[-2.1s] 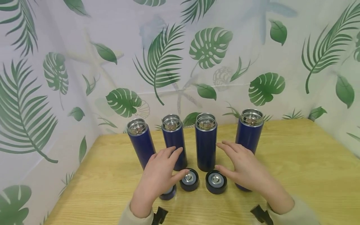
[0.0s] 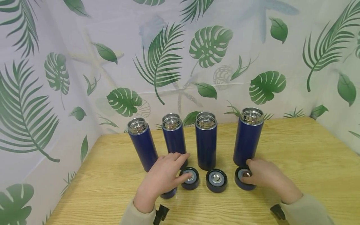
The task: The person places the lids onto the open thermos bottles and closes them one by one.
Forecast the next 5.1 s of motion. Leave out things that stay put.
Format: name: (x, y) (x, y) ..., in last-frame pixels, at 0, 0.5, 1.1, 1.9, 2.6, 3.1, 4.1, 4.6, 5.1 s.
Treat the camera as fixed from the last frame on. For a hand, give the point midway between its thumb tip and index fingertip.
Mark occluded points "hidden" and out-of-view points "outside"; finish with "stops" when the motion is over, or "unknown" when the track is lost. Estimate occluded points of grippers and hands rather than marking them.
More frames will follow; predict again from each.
blue thermos lid: (245, 178) (244, 179) (248, 178) (271, 157) (286, 139) (294, 134) (294, 126) (288, 122) (277, 114)
blue thermos bottle: (247, 137) (247, 137) (247, 137) (247, 137) (250, 137) (249, 137) (249, 149) stops
left hand: (196, 161) (196, 161) (207, 160) (237, 142) (248, 130) (250, 127) (250, 138) stops
right hand: (244, 169) (243, 172) (244, 172) (261, 155) (275, 139) (280, 134) (277, 124) (280, 124) (269, 116)

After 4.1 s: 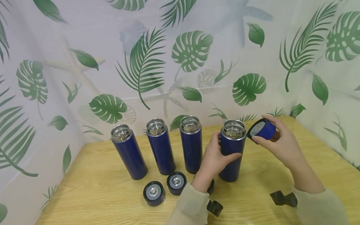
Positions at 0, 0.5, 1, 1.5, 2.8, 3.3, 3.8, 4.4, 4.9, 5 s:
blue thermos lid: (262, 130) (259, 128) (247, 122) (239, 122) (235, 126) stops
right hand: (257, 124) (260, 125) (248, 118) (237, 116) (238, 119) (235, 122) stops

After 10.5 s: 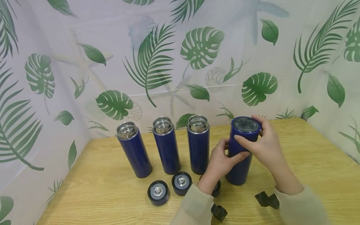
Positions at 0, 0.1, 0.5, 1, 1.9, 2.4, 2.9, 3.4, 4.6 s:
blue thermos lid: (246, 128) (246, 128) (246, 128) (246, 128) (246, 128) (245, 128) (246, 128) (244, 126) (247, 116)
blue thermos bottle: (240, 154) (240, 155) (240, 155) (240, 155) (240, 155) (240, 155) (240, 155) (239, 151) (242, 141)
right hand: (245, 124) (245, 124) (244, 126) (246, 125) (244, 126) (245, 126) (244, 130) (244, 128) (253, 119)

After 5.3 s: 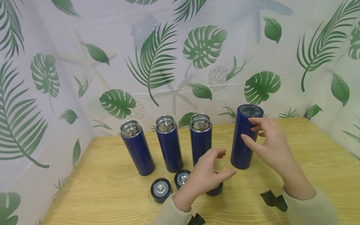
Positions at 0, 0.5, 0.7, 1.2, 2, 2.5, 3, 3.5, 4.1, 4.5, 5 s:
blue thermos lid: (215, 188) (215, 188) (215, 188) (215, 188) (211, 182) (212, 179) (219, 163) (225, 143) (226, 127) (224, 119) (228, 116)
blue thermos bottle: (201, 139) (201, 139) (201, 139) (201, 139) (202, 141) (201, 141) (202, 143) (203, 144) (204, 147) (206, 149) (208, 150)
left hand: (233, 155) (215, 150) (211, 149) (207, 147) (201, 139) (201, 139) (200, 138) (203, 140) (205, 142) (207, 143) (209, 144)
right hand: (246, 127) (226, 144) (220, 151) (214, 171) (215, 177) (216, 176) (221, 160) (229, 141) (232, 126) (228, 115) (234, 116)

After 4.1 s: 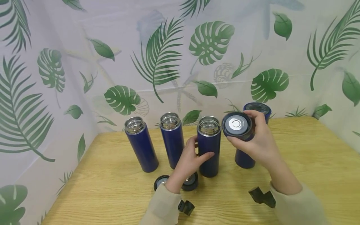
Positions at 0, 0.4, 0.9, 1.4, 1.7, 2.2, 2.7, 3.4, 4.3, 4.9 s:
blue thermos lid: (238, 126) (235, 118) (240, 116) (234, 116) (228, 118) (218, 125) stops
blue thermos bottle: (209, 146) (211, 147) (213, 149) (215, 150) (216, 151) (217, 153) stops
left hand: (210, 140) (212, 141) (214, 142) (215, 143) stops
right hand: (238, 125) (235, 114) (241, 115) (235, 114) (232, 118) (221, 124) (219, 123) (220, 123) (220, 125) (222, 127)

